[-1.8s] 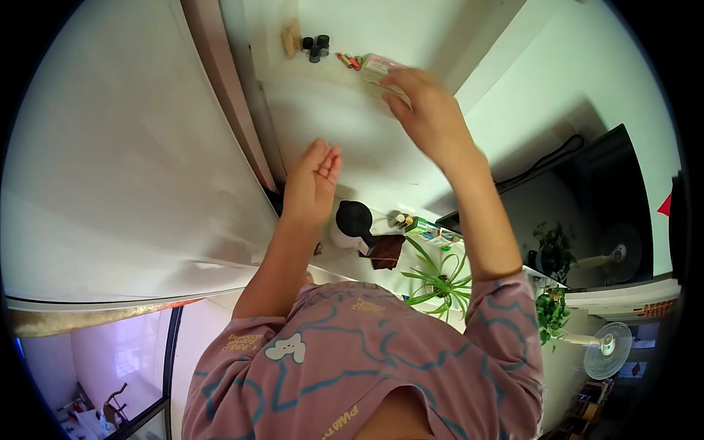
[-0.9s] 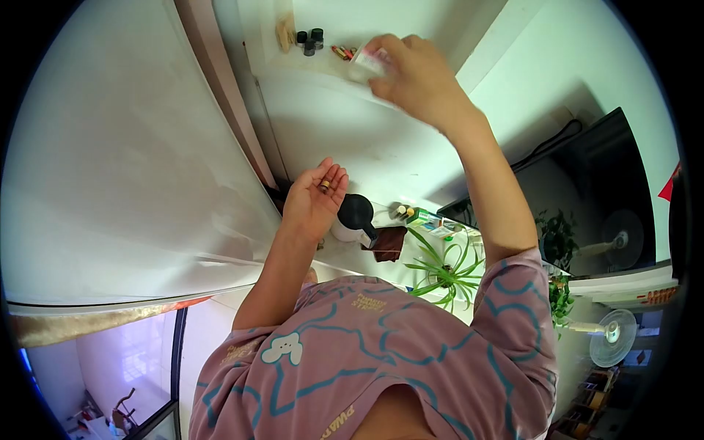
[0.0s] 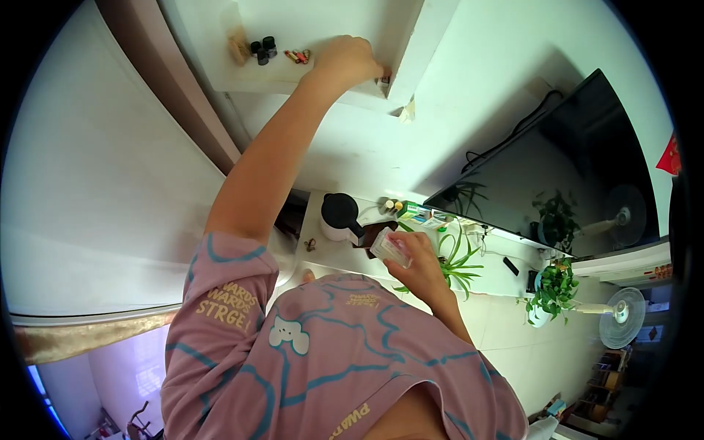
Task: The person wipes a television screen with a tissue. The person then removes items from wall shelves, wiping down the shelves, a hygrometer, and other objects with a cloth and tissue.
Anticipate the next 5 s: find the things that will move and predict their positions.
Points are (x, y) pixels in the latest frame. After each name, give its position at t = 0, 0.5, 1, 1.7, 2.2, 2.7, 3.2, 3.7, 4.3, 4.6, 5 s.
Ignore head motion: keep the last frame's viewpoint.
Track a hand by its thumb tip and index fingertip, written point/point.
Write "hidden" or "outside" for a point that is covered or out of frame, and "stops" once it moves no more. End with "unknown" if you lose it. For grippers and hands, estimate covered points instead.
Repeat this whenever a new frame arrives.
clear plastic box with pink label: (392, 247) (387, 246) (346, 178) (327, 65) (327, 65) (327, 65) (327, 65) (327, 65) hidden hidden hidden
white eraser in printed sleeve: (384, 76) (343, 69) (277, 66) (264, 153) (264, 150) (270, 163) (327, 184) (399, 258) outside outside outside
small metal ring: hidden (384, 69) (384, 69) hidden hidden hidden (388, 179) (405, 324) hidden hidden hidden
left hand: (383, 75)/(363, 70) (374, 73)/(356, 65) (269, 55)/(270, 65) (261, 154)/(265, 161) (257, 151)/(273, 153) (263, 162)/(277, 166) (309, 180)/(329, 186) (391, 247)/(390, 258) outside outside outside
right hand: (390, 263)/(394, 236) (386, 260)/(388, 233) (353, 195)/(345, 159) (381, 72)/(378, 63) (375, 69)/(377, 65) (357, 60)/(364, 53) (395, 184)/(391, 180) (407, 324)/(402, 324) outside outside outside

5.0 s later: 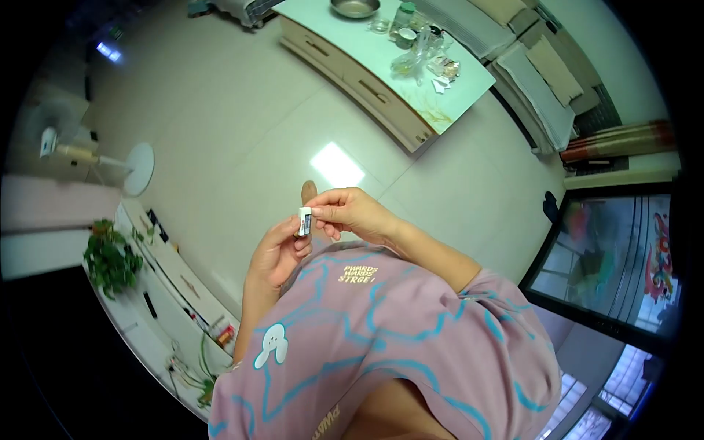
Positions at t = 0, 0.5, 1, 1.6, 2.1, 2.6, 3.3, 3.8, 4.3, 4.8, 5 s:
white eraser in printed sleeve: (305, 221) (361, 40) (379, 32) outside hidden hidden hidden hidden hidden hidden hidden
small yellow and brown beads: hidden (309, 46) (329, 10) outside outside outside hidden hidden hidden hidden hidden
white tissue: (441, 85) (441, 85) (441, 85) (441, 85) (441, 85) (441, 85) (441, 85) (434, 89) (362, 131) (298, 188) (270, 216)
left hand: (294, 218)/(306, 219) (309, 36)/(320, 43) (325, 8)/(330, 9) outside/(309, 3) outside outside (404, 35)/(399, 34) (400, 43)/(397, 41) (424, 53)/(421, 57) (438, 135)/(437, 141) (427, 198)/(426, 209)
right hand: (316, 211)/(306, 211) (369, 39)/(365, 41) (383, 30)/(381, 31) outside outside (361, 17)/(359, 19) (433, 47)/(433, 47) (433, 90)/(435, 88) (362, 125)/(355, 133) (268, 153)/(265, 152) (274, 226)/(271, 225)

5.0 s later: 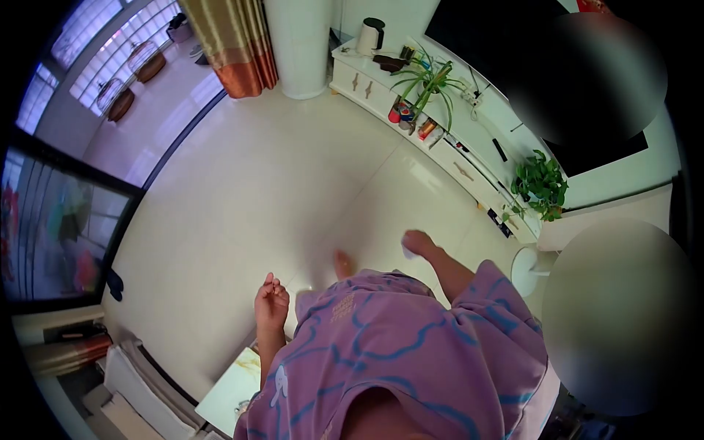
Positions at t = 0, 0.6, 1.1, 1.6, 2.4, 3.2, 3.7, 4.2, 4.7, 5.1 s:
white tissue: (408, 250) (391, 205) (391, 136) outside outside outside outside outside stops
left hand: (272, 285)/(270, 275) (245, 87)/(249, 85) (321, 9)/(325, 9) outside outside outside outside outside outside outside
right hand: (404, 241)/(406, 241) (389, 189)/(391, 196) (393, 124)/(390, 128) outside outside outside outside outside outside outside

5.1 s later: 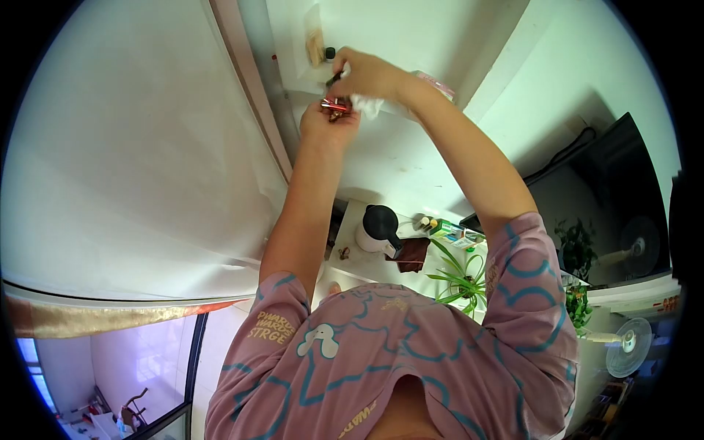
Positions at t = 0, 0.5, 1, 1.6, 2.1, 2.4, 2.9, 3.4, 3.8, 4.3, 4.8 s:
bunch of small red batteries: (337, 107) (328, 117) (322, 115) (327, 144) (352, 159) (390, 182) hidden hidden hidden hidden hidden
pair of small black-capped bottles: (334, 79) (318, 123) (317, 125) (319, 152) (343, 168) (378, 191) (375, 266) (395, 323) (385, 317) (380, 318) (387, 315)
small black-capped bottle: (330, 54) (330, 51) (330, 110) (329, 136) (359, 150) (400, 182) (382, 266) (387, 297) (391, 317) (385, 318) (392, 315)
clear bag of toothpicks: (315, 46) (315, 46) (315, 46) (327, 44) (453, 156) (463, 253) (447, 303) (435, 295) (416, 288) (434, 266) (436, 278)
white tissue: (367, 106) (352, 80) (364, 118) (346, 70) (462, 211) (462, 288) (446, 326) (438, 312) (414, 296) (422, 275) (413, 277)
left hand: (321, 101)/(329, 89) (311, 109)/(319, 100) (310, 111)/(316, 98) (317, 131)/(320, 129) (347, 141)/(356, 137) (391, 171)/(401, 164) (387, 250)/(385, 258) (400, 307)/(402, 315) (388, 304)/(390, 311) (382, 306)/(385, 312) (389, 303)/(392, 308)
right hand: (333, 94)/(339, 73) (334, 54)/(332, 52) (325, 98)/(332, 82) (323, 41)/(331, 42) (459, 167)/(453, 154) (470, 259)/(464, 256) (454, 306)/(451, 305) (439, 296)/(436, 294) (417, 284)/(418, 287) (426, 265)/(435, 258) (415, 270)/(423, 259)

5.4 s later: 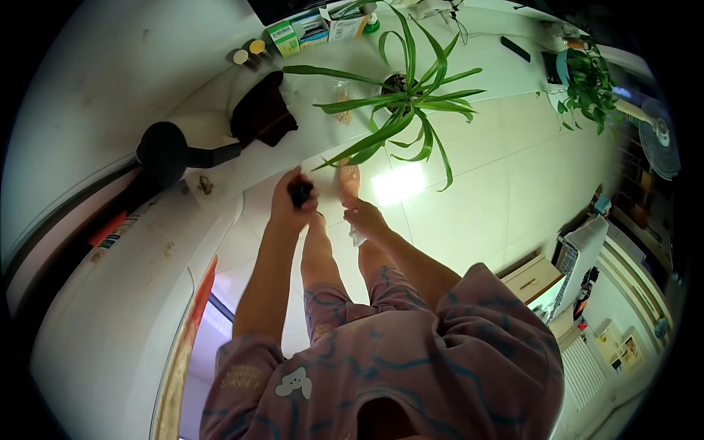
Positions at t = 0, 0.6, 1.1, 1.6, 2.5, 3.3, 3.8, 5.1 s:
white tissue: (357, 235) (364, 262) (362, 258) (358, 256) (345, 236) (157, 347) (62, 365) (241, 302)
left hand: (297, 168)/(301, 179) (312, 84)/(306, 89) (330, 77)/(325, 77) (325, 75)/(321, 72) (335, 233)/(332, 222) unknown
right hand: (347, 214)/(346, 207) (361, 243)/(358, 236) (358, 237)/(355, 232) (354, 236)/(352, 234) (348, 235)/(343, 216) (151, 355)/(153, 322) unknown

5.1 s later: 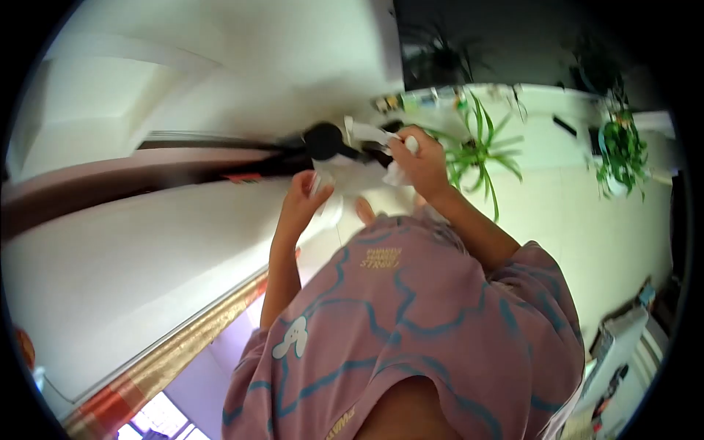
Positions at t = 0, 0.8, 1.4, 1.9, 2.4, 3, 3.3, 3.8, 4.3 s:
clear plastic box with pink label: (321, 187) (413, 158) (408, 162) stops
white tissue: (399, 163) (474, 259) (422, 198) (320, 202) outside (303, 150) (331, 186) (90, 64) hidden
strip of beige tape: (363, 131) (473, 229) (400, 184) (307, 187) (223, 106) (268, 141) (297, 176) (270, 190) hidden
left hand: (331, 188)/(315, 176) (424, 162)/(414, 147) (382, 167)/(414, 170) (292, 176)/(299, 170) (207, 103)/(208, 97) (254, 127)/(262, 112) (293, 160)/(301, 147) (258, 175)/(265, 170) (239, 196)/(246, 192)
right hand: (392, 142)/(396, 143) (476, 247)/(478, 246) (415, 188)/(418, 183) (289, 181)/(303, 163) outside (269, 134)/(287, 113) (303, 167)/(312, 164) unknown

